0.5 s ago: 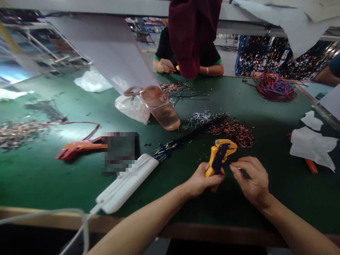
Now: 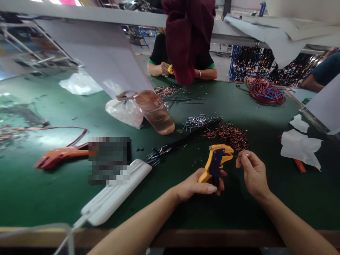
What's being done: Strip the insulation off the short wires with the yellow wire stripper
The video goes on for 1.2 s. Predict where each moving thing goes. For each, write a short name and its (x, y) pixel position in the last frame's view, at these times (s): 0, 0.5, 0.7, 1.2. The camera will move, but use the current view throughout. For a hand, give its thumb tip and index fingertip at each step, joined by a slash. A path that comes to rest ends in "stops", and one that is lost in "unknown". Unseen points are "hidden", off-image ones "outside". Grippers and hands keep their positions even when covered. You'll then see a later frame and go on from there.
yellow and navy wire stripper: (217, 161) (218, 166) (218, 167) (208, 155)
left hand: (215, 192)/(226, 176) (217, 196)/(225, 183) (221, 193)/(222, 187) (212, 184)/(221, 169)

